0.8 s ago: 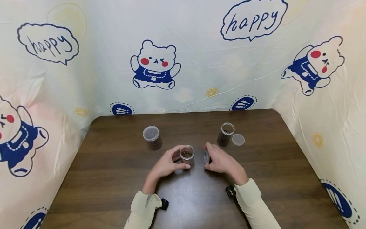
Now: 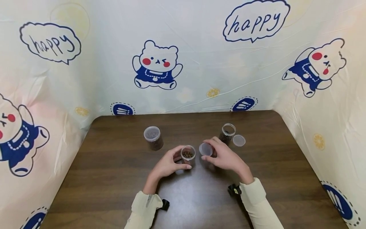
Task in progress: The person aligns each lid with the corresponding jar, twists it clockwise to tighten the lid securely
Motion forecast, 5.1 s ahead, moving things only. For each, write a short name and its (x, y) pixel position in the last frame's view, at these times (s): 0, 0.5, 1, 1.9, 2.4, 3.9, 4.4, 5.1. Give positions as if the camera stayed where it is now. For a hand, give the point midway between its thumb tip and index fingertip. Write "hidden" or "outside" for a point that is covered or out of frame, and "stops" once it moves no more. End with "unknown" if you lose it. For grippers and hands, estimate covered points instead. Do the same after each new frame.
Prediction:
round translucent plastic lid: (206, 150) (196, 149) (189, 152) stops
right hand: (197, 151) (189, 151) (182, 154) stops

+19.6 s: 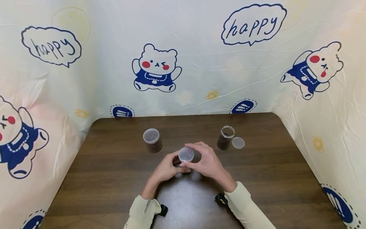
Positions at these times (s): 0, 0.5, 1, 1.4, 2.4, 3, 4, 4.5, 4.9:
clear jar of brown bits: (186, 162) (186, 163) (186, 163) (186, 164) (189, 157) (192, 146) (191, 141) stops
round translucent plastic lid: (186, 154) (186, 155) (186, 154) (186, 155) (189, 148) (193, 138) (192, 133) stops
left hand: (185, 162) (185, 162) (185, 162) (182, 162) (184, 154) (187, 146) (186, 141) stops
right hand: (178, 156) (176, 156) (178, 156) (177, 158) (181, 151) (184, 141) (184, 135) stops

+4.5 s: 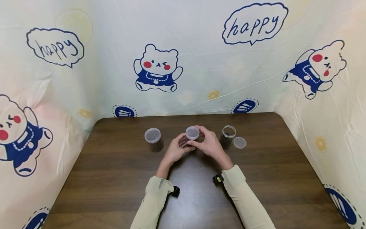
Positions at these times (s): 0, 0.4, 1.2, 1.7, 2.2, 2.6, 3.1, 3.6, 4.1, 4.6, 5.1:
left hand: (188, 141) (188, 141) (186, 135) (191, 131) (206, 131) (215, 135) (221, 140) (223, 136) stops
right hand: (185, 135) (185, 135) (188, 131) (196, 126) (213, 124) (225, 126) (236, 131) (235, 140) stops

